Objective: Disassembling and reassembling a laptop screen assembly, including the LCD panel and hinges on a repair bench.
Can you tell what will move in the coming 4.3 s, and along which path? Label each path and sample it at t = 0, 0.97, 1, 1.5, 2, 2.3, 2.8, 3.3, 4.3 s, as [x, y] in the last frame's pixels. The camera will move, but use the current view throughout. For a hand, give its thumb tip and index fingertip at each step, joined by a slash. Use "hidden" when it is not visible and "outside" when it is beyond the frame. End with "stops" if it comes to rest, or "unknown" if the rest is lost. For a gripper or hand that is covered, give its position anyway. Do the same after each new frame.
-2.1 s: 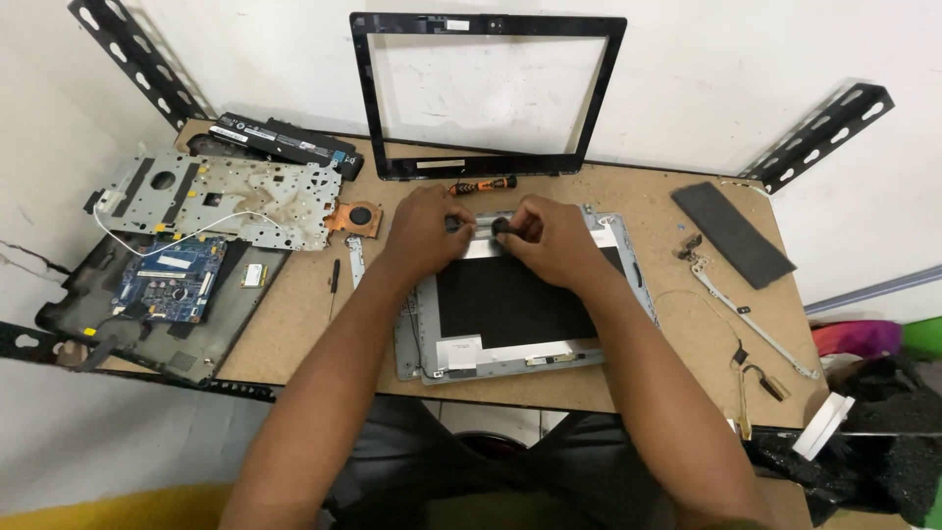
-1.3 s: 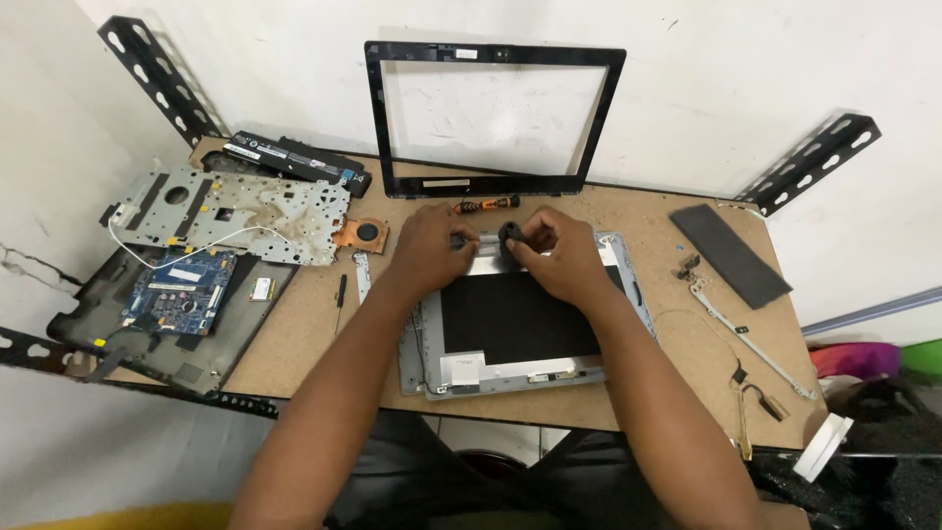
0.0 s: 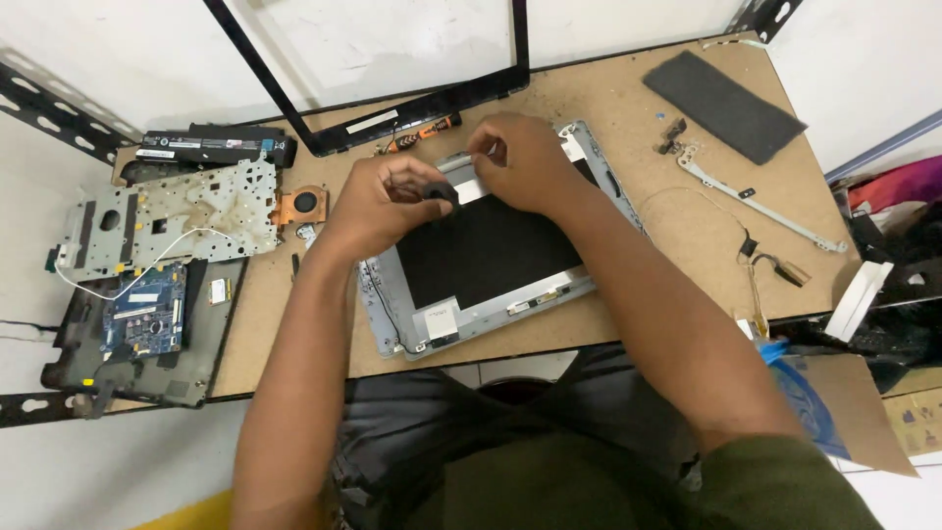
small piece of black tape: [439, 194] [428, 145] [427, 144] [428, 142] [431, 143] [435, 163] [416, 138] [414, 158] [434, 142]
left hand: [451, 212]/[448, 180] [433, 153]/[431, 133] [430, 153]/[430, 132] [436, 148]/[432, 131] [439, 145]/[432, 129] [445, 173]/[444, 155] [427, 142]/[425, 127] [419, 168]/[418, 150] [447, 150]/[438, 135]

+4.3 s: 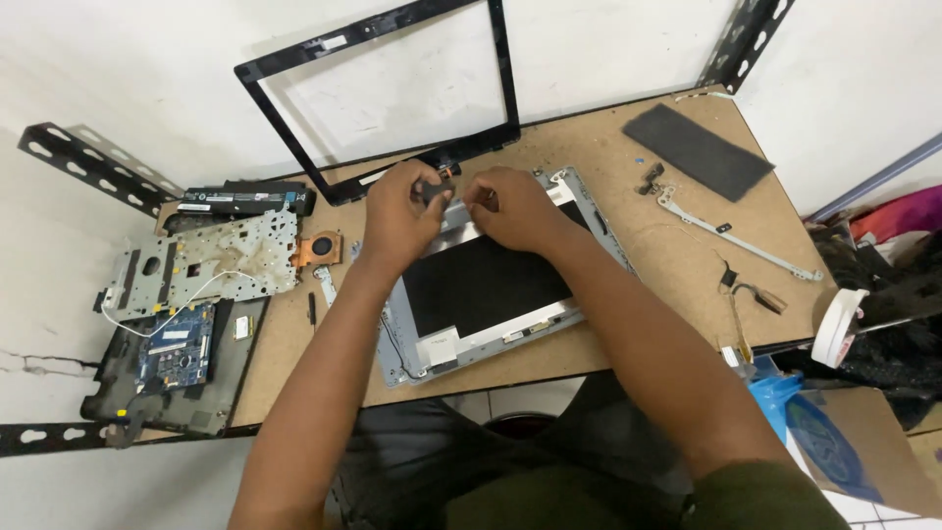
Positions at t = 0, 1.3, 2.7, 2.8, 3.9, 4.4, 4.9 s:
left hand: [446, 198]/[438, 185] [427, 199]/[422, 185] [424, 198]/[417, 186] [423, 196]/[417, 183] [435, 209]/[431, 206] [422, 199]/[423, 199] [417, 193]/[419, 195]

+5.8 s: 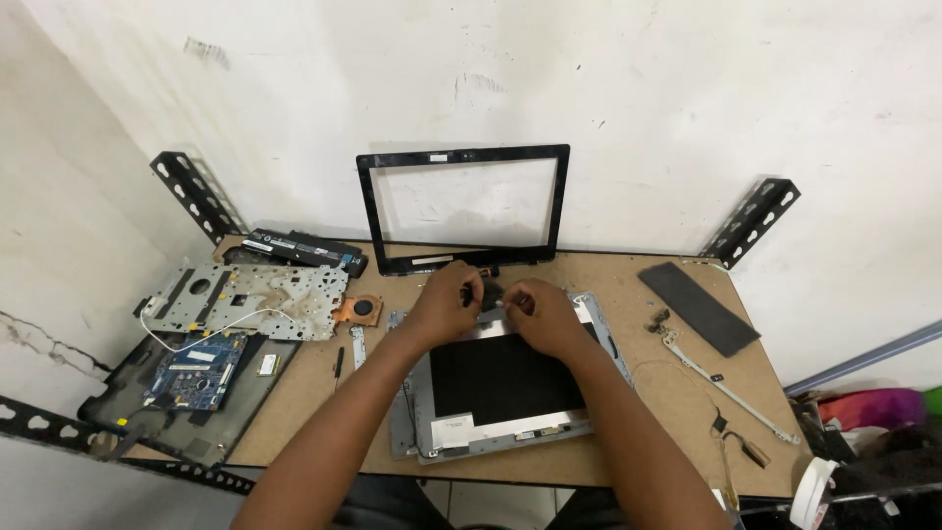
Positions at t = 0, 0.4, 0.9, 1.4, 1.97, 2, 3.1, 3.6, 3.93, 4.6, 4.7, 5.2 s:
small piece of black tape: [490, 293] [492, 293] [494, 292] [493, 282] [502, 282] [500, 275] [526, 280] [500, 276] [478, 290] [484, 283] [487, 289] [470, 293]
left hand: [479, 301]/[477, 301] [481, 303]/[477, 306] [481, 300]/[481, 302] [481, 289]/[479, 291] [488, 289]/[487, 291] [486, 286]/[485, 289] [516, 285]/[514, 287] [488, 283]/[488, 280] [464, 296]/[464, 297] [471, 290]/[471, 294] [477, 296]/[474, 298] [458, 298]/[458, 300]
right hand: [506, 306]/[503, 301] [506, 307]/[504, 302] [513, 295]/[511, 284] [512, 295]/[510, 287] [521, 283]/[521, 276] [523, 283]/[522, 276] [544, 271]/[543, 264] [547, 271]/[547, 263] [528, 285]/[527, 277] [523, 290]/[522, 284] stops

